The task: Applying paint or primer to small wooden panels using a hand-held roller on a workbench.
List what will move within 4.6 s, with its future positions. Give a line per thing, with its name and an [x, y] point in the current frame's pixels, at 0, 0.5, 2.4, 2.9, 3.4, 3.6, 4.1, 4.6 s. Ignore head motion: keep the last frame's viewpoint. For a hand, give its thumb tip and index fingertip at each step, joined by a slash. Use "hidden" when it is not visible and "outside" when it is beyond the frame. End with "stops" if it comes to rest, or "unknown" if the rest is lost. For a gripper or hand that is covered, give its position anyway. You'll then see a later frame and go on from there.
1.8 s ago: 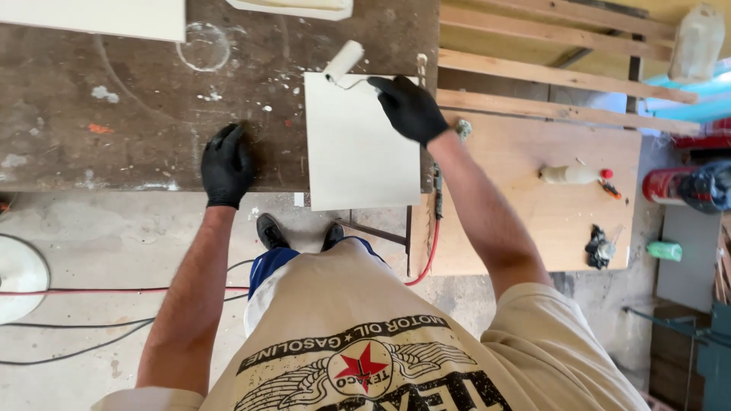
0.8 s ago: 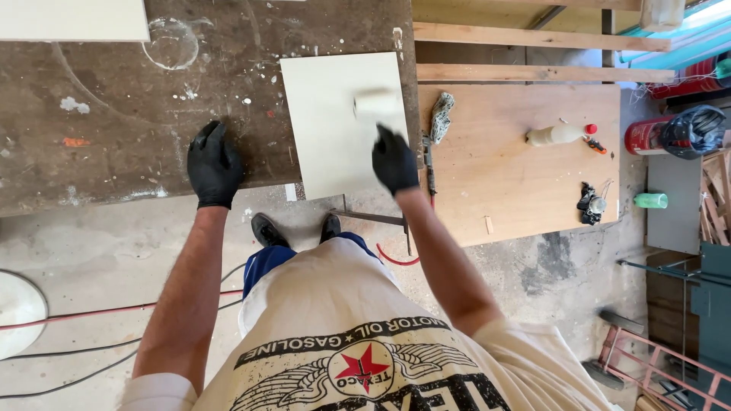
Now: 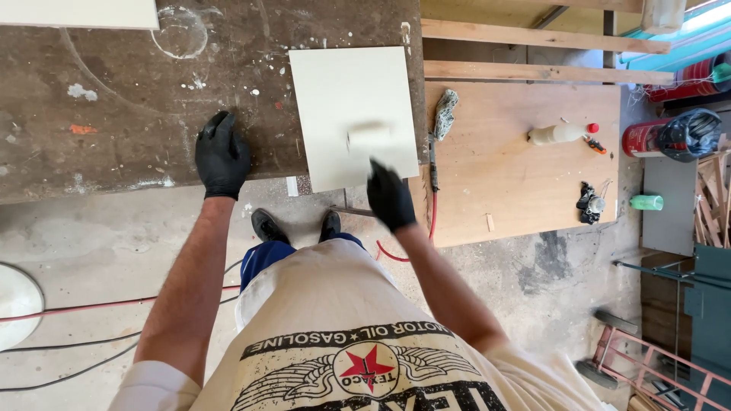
small paint roller: [369, 136] [346, 67] [351, 180] [334, 180] [427, 175] [423, 174] [403, 100] [414, 62]
right hand: [368, 176]/[369, 161] [344, 111]/[346, 95] [383, 224]/[378, 215] [371, 184]/[364, 180] [447, 196]/[448, 192] [441, 208]/[436, 196] [410, 130]/[406, 128] [449, 73]/[439, 68]

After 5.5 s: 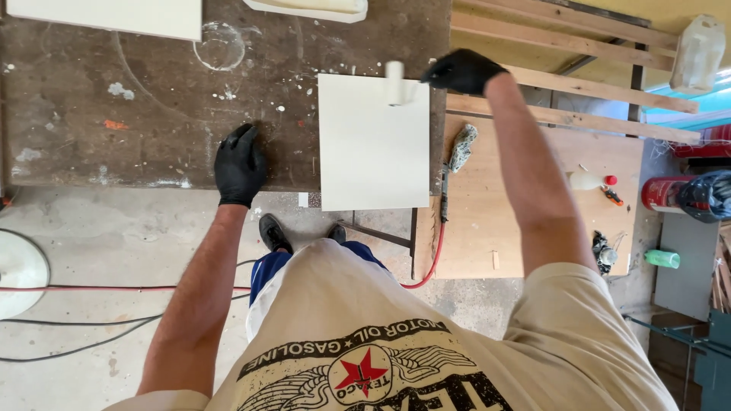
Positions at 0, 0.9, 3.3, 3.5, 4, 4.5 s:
small paint roller: [394, 83] [421, 116] [371, 87] [369, 105] [362, 205] [347, 84]
right hand: [424, 82]/[421, 80] [419, 159]/[420, 150] [369, 119]/[370, 109] [367, 140]/[368, 126] [362, 251]/[365, 243] [346, 124]/[344, 113]

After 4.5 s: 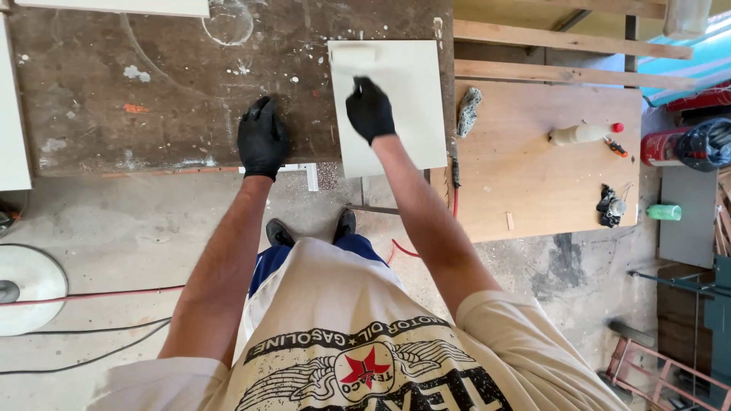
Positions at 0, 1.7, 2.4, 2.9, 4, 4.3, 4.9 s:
small paint roller: [353, 55] [360, 157] [496, 59] [461, 59] [228, 42] outside outside
white rectangular wooden panel: [388, 107] [388, 107] [388, 107] [356, 116] [126, 100] [130, 105] [130, 105]
white rectangular wooden panel: [112, 7] [112, 7] [112, 7] [112, 7] [112, 7] [112, 7] outside
left hand: [276, 120]/[276, 99] [278, 121]/[277, 98] [324, 100]/[323, 100] [290, 111]/[293, 112] [40, 75]/[41, 84] outside outside
right hand: [356, 95]/[352, 85] [371, 195]/[367, 190] [466, 100]/[461, 90] [431, 105]/[423, 98] [204, 90]/[210, 80] outside outside

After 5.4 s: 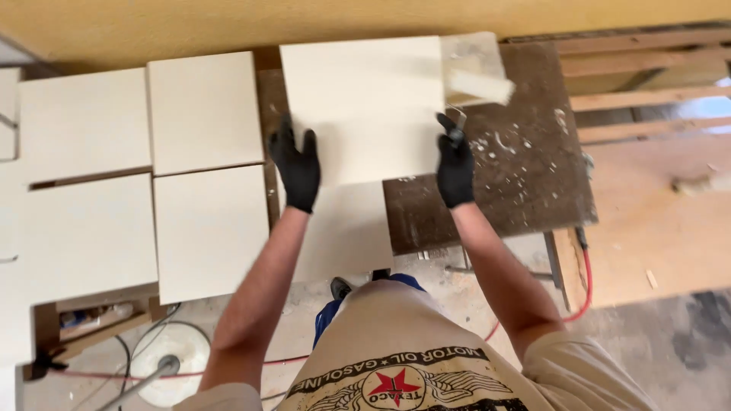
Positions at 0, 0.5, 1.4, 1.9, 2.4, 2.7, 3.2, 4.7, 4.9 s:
small paint roller: [480, 88] [620, 183] [627, 178] [616, 169] [592, 199] [578, 216] [547, 150] [534, 217] [525, 195]
white rectangular wooden panel: [365, 111] [511, 193] [530, 187] [540, 186] stops
left hand: [311, 133]/[288, 116] [467, 208]/[447, 190] [579, 189]/[577, 159] [511, 219]/[490, 185] [450, 196]/[434, 176] [453, 193]/[439, 175] stops
right hand: [438, 128]/[441, 122] [582, 205]/[582, 199] [593, 194]/[586, 186] [581, 193]/[576, 186] [598, 236]/[607, 228] [583, 243]/[582, 231] [547, 174]/[546, 164] [535, 244]/[532, 229] [525, 226]/[523, 212]

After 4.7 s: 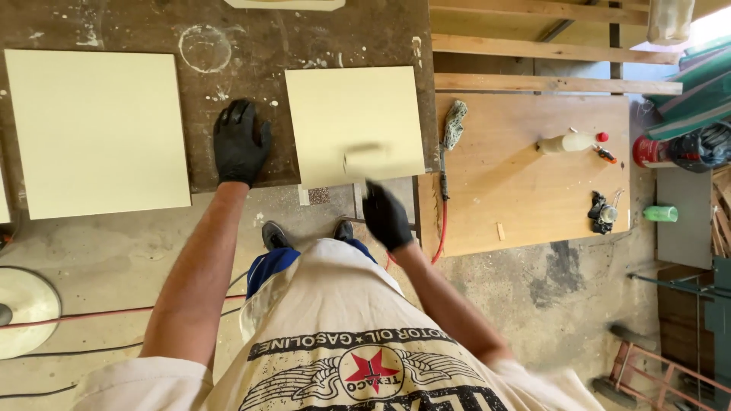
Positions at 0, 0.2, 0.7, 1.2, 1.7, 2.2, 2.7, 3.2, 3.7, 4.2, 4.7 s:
small paint roller: [365, 160] [359, 134] [352, 165] [339, 173] [321, 131] [306, 86] [302, 81] [332, 176] [325, 175] [308, 177] [385, 168]
right hand: [362, 190]/[364, 174] [355, 169]/[357, 153] [347, 198]/[350, 182] [334, 203]/[336, 185] [320, 173]/[323, 155] [305, 127]/[308, 113] [296, 124]/[301, 114] [360, 206]/[355, 192] [361, 179]/[351, 175] [347, 178]/[338, 175] [422, 176]/[411, 170]

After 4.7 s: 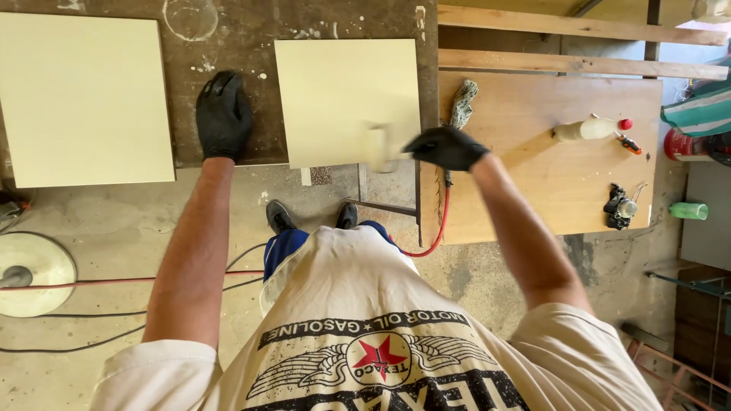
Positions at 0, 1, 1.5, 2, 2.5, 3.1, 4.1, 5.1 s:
small paint roller: [377, 148] [399, 152] [437, 144] [410, 130] [410, 87] [411, 57] [299, 42] [291, 45]
right hand: [415, 158]/[405, 151] [434, 159]/[428, 151] [445, 186]/[447, 175] [414, 162]/[415, 153] [420, 118]/[418, 117] [413, 91]/[411, 87] [333, 37]/[327, 37] [323, 45]/[322, 38]

